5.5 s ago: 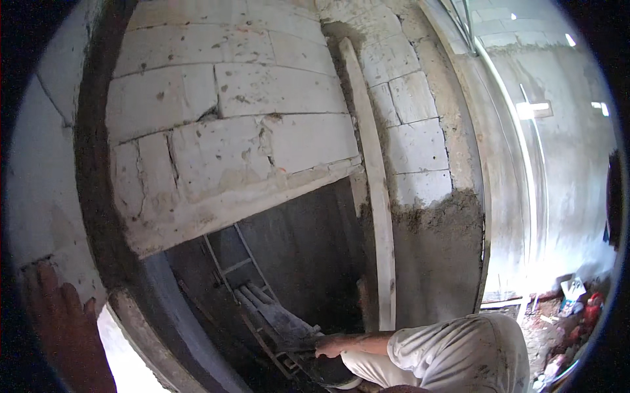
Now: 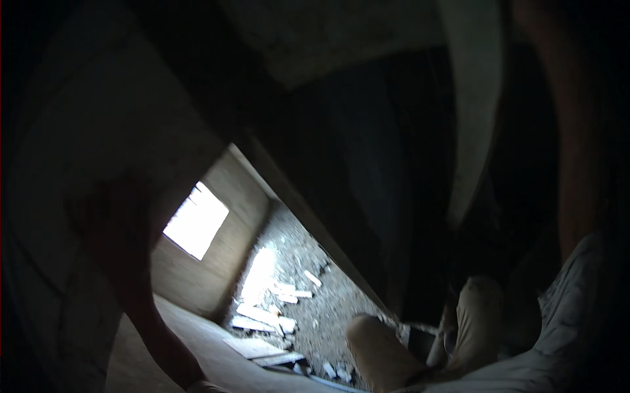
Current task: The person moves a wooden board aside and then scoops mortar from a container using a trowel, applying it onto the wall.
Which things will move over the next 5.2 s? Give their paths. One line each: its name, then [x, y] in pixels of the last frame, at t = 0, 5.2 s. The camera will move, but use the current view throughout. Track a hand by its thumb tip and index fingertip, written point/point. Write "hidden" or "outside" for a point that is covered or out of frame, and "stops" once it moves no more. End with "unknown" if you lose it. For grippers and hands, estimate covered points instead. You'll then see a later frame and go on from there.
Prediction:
left hand: [139, 197]/[123, 177] outside

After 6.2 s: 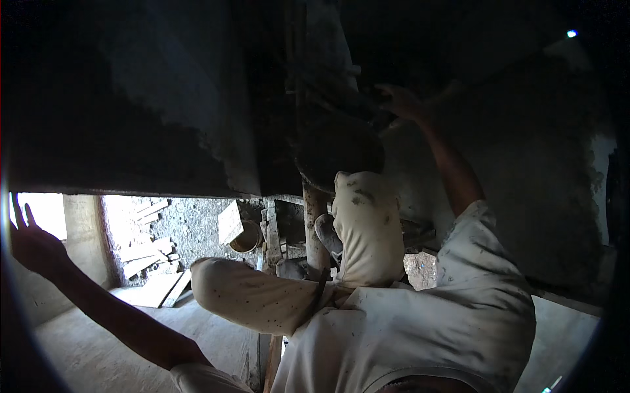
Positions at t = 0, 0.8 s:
right hand: [381, 105]/[377, 82] [362, 104]/[369, 92]

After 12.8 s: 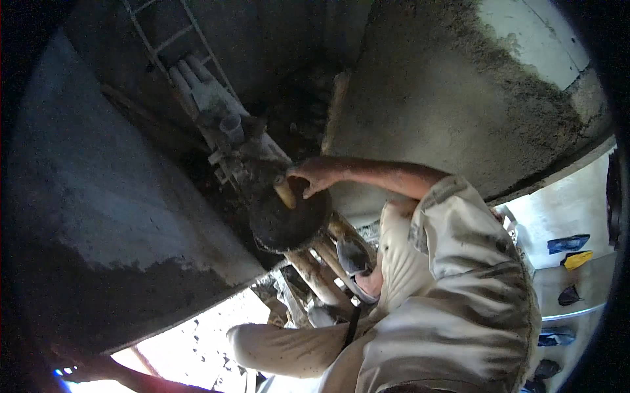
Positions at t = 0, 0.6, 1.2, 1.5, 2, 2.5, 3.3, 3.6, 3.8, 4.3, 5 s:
black mortar bucket: [290, 213] [290, 213] [290, 213] [296, 208] [324, 224] [406, 151] [513, 182] [506, 234] [482, 262] [441, 287] [420, 293]
wooden-handled trowel: [289, 201] [289, 201] [289, 201] [293, 199] [337, 197] [444, 107] [566, 193] [483, 291] [437, 307] [452, 323] [422, 312]
right hand: [305, 192]/[287, 176] [319, 152]/[278, 126] [365, 190]/[339, 164] [372, 218]/[355, 192] [497, 219]/[490, 190] [526, 171]/[517, 134] [500, 218]/[505, 209] [426, 302]/[432, 297] [390, 315]/[392, 312] [390, 337]/[395, 336] [388, 314]/[387, 320]

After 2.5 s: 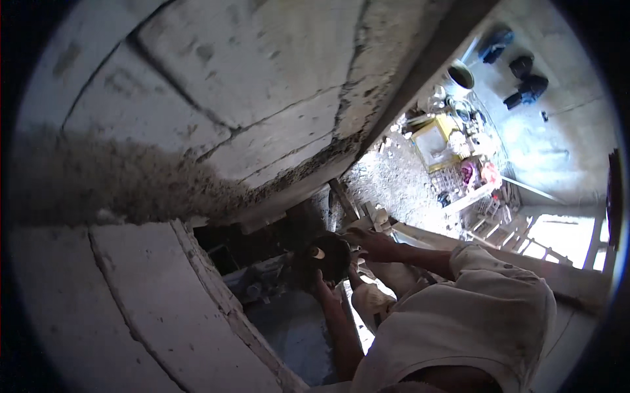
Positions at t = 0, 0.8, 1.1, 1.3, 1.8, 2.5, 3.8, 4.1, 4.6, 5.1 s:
black mortar bucket: [328, 258] [359, 234] [376, 229] [383, 224] [387, 218] [386, 221] [370, 231] [355, 241] [331, 239] [320, 256]
wooden-handled trowel: [323, 255] [378, 232] [391, 241] [391, 243] [404, 234] [394, 232] [392, 251] [414, 256] [463, 275] [384, 136]
left hand: [312, 268]/[316, 272] [356, 240]/[350, 243] [383, 239]/[377, 242] [389, 236]/[383, 240] [387, 223]/[383, 225] [368, 207]/[367, 210] [359, 232]/[358, 236] [333, 234]/[333, 238] [307, 226]/[311, 230] [295, 243]/[297, 246]
right hand: [359, 254]/[344, 235] [367, 245]/[366, 233] [384, 250]/[385, 243] [385, 253]/[385, 250] [394, 259]/[396, 254] [388, 241]/[392, 241] [383, 278]/[387, 272] [394, 277]/[389, 269] [435, 292]/[429, 288] [318, 174]/[326, 165]

